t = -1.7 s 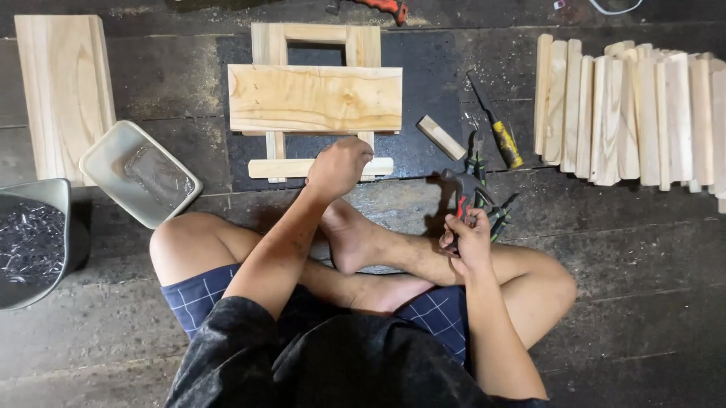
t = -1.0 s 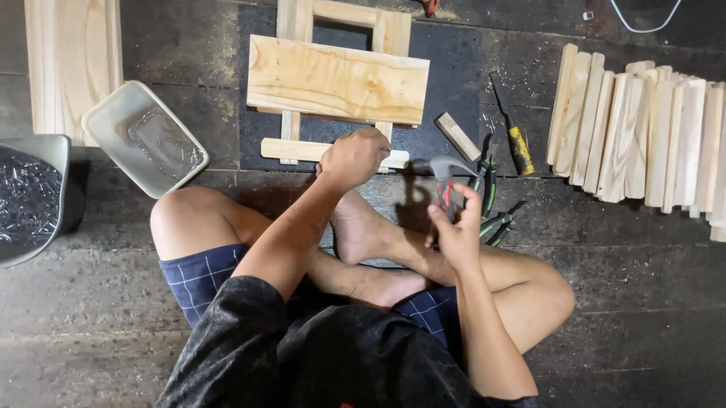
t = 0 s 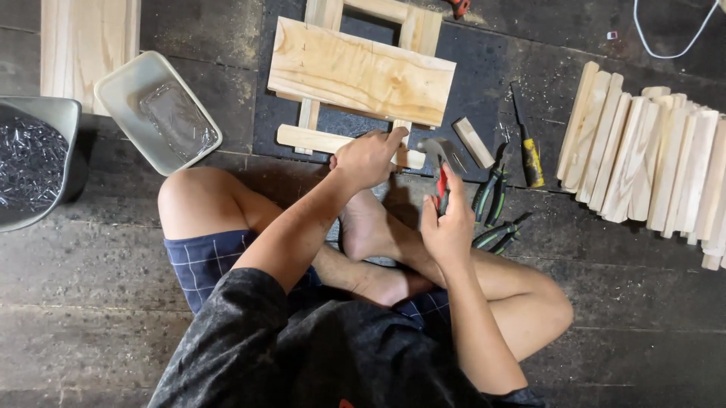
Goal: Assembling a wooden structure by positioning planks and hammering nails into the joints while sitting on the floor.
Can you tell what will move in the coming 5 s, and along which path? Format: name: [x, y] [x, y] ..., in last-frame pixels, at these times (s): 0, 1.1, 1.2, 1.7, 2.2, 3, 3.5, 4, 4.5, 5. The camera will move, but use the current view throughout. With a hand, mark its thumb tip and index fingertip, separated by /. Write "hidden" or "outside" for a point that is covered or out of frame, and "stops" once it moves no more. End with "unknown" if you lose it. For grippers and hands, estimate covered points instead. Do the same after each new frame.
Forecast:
claw hammer with red and black grip: [441, 177] [430, 176] [430, 178] [437, 186] [428, 178] [426, 177] [431, 178] [429, 179] [421, 180] [317, 159]
wooden frame with wide plank and slat: [361, 74] [363, 72] [362, 74] [363, 78] [374, 81] [365, 71] stops
left hand: [388, 169]/[396, 134] [391, 161]/[389, 143] [387, 162]/[387, 145] [389, 163]/[389, 148] [398, 180]/[400, 147] [56, 179]/[53, 177] [85, 151]/[96, 128] [301, 119]/[300, 119] [303, 130]/[298, 129] [304, 137]/[294, 141]
right hand: [426, 197]/[443, 163] [417, 195]/[422, 179] [414, 192]/[425, 174] [423, 200]/[428, 193] [428, 202]/[429, 178] [417, 205]/[425, 186] [422, 201]/[433, 180] [419, 199]/[433, 175] [408, 199]/[424, 173] [316, 181]/[314, 153]

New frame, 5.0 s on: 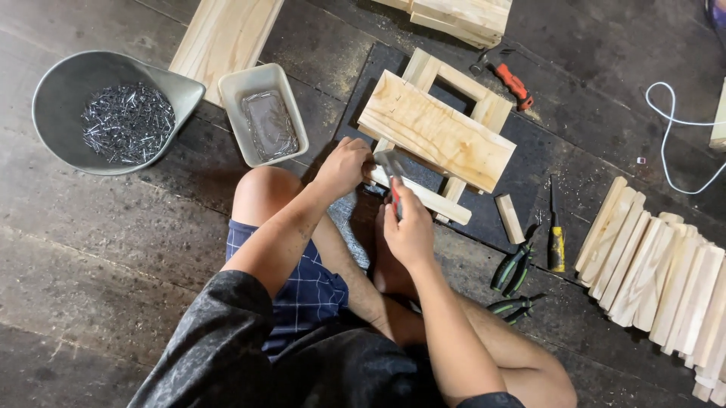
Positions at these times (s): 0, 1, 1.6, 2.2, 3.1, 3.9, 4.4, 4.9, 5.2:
claw hammer with red and black grip: [394, 188] [421, 217] [423, 217] [397, 176] [394, 179] [411, 204] [445, 282] [431, 271] [419, 259]
left hand: [377, 170]/[368, 170] [359, 175]/[378, 143] [360, 170]/[373, 148] [364, 151]/[363, 142] [363, 159]/[360, 150] [368, 164]/[363, 152] [164, 130]/[159, 114] [171, 88]/[171, 81] [375, 153]/[374, 151]
right hand: [387, 206]/[393, 183] [409, 240]/[421, 219] [411, 241]/[425, 218] [392, 197]/[397, 176] [386, 196]/[392, 187] [401, 227]/[408, 214] [433, 301]/[445, 291] [420, 292]/[433, 276] [408, 279]/[420, 264]

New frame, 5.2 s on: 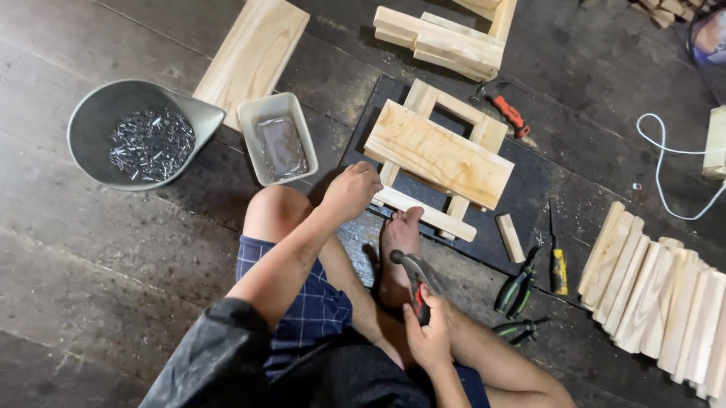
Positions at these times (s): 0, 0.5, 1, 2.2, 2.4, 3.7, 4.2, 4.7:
claw hammer with red and black grip: [419, 290] [415, 291] [395, 216] [419, 223] [412, 224] [446, 319] [443, 312] [439, 315]
right hand: [408, 310]/[419, 295] [404, 309]/[414, 292] [389, 238]/[394, 218] [400, 235]/[420, 227] [388, 236]/[397, 233] [437, 334]/[445, 317] [437, 331]/[445, 313] [429, 334]/[434, 322]

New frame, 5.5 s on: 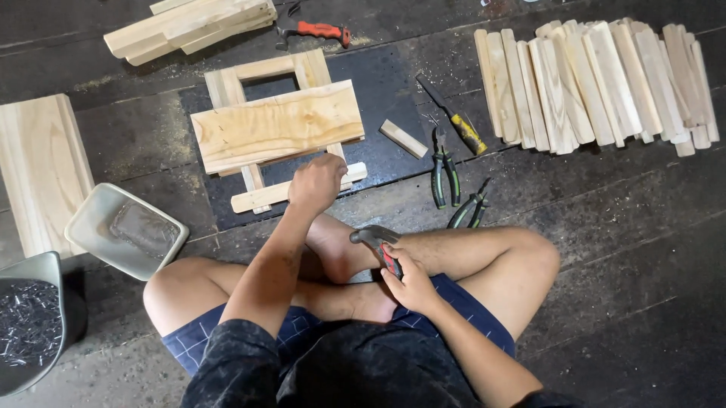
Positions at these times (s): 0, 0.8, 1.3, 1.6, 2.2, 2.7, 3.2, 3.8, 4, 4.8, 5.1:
claw hammer with red and black grip: [386, 253] [394, 235] [372, 195] [382, 192] [392, 183] [410, 190] [398, 192] [375, 199] [379, 186] [403, 222] [317, 154]
wooden frame with wide plank and slat: [278, 127] [278, 127] [278, 127] [281, 130] [279, 120] [280, 124] [283, 123] [283, 129] [285, 126] [280, 149] [294, 144]
left hand: [343, 171]/[340, 170] [350, 177]/[344, 177] [341, 177]/[347, 178] [344, 193]/[344, 169] [343, 185]/[339, 175] [347, 188]/[338, 175] [349, 189]/[339, 175] [348, 191]/[339, 176] [347, 192]/[341, 178] [248, 161]/[239, 149] [240, 129]/[249, 132]
right hand: [384, 273]/[385, 252] [392, 259]/[396, 233] [372, 219]/[372, 196] [381, 217]/[382, 195] [377, 203]/[382, 186] [382, 207]/[395, 196] [381, 211]/[395, 193] [379, 217]/[380, 203] [384, 217]/[386, 205] [399, 250]/[405, 215] [323, 179]/[320, 142]

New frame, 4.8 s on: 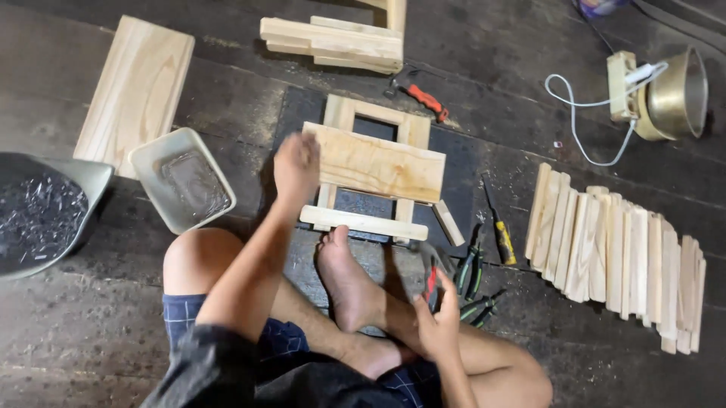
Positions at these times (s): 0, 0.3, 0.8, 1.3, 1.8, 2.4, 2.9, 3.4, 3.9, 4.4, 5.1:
claw hammer with red and black grip: [432, 275] [394, 182] [352, 129] [369, 119] [353, 135] [349, 139] [350, 142] [348, 147] [347, 143] [350, 144] [356, 171]
wooden frame with wide plank and slat: [373, 164] [371, 163] [377, 167] [376, 162] [378, 165] [381, 166] [378, 168] [377, 169] [376, 163] [378, 161] [383, 176]
left hand: [323, 156]/[322, 142] [317, 121]/[320, 127] [321, 126]/[326, 135] [320, 121]/[324, 134] [322, 123]/[325, 135] [320, 124]/[324, 134] [319, 127]/[319, 141] [319, 124]/[321, 135] [321, 120]/[322, 132] [320, 122]/[317, 137] [324, 128]/[320, 145]
right hand: [418, 299]/[436, 270] [388, 206]/[401, 174] [353, 154]/[354, 131] [364, 147]/[370, 119] [350, 159]/[352, 135] [346, 161]/[353, 143] [347, 166]/[353, 147] [349, 166]/[349, 147] [347, 171]/[349, 154] [349, 172]/[355, 155] [352, 188]/[354, 171]

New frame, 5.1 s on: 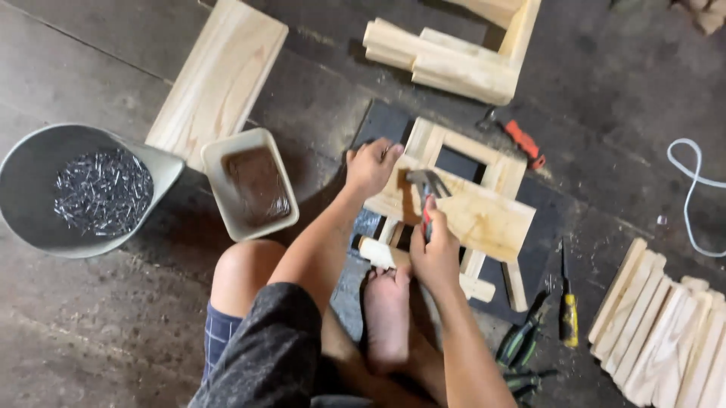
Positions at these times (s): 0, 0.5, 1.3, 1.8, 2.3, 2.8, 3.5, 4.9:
claw hammer with red and black grip: [428, 202] [436, 209] [450, 211] [420, 201] [489, 313] [495, 319] [497, 322] [492, 304]
wooden frame with wide plank and slat: [450, 206] [452, 198] [457, 185] [453, 178] [435, 167] [472, 223] [466, 365] outside
left hand: [400, 139]/[389, 154] [398, 132]/[391, 147] [403, 128]/[394, 145] [392, 136]/[387, 148] [443, 120]/[454, 87] [466, 184]/[491, 161] [407, 406]/[451, 323] outside
right hand: [419, 220]/[426, 201] [421, 229]/[430, 214] [421, 227]/[428, 215] [416, 243]/[419, 219] [470, 334]/[485, 318] [476, 330]/[492, 313] [502, 305]/[512, 297] [487, 269]/[519, 243]

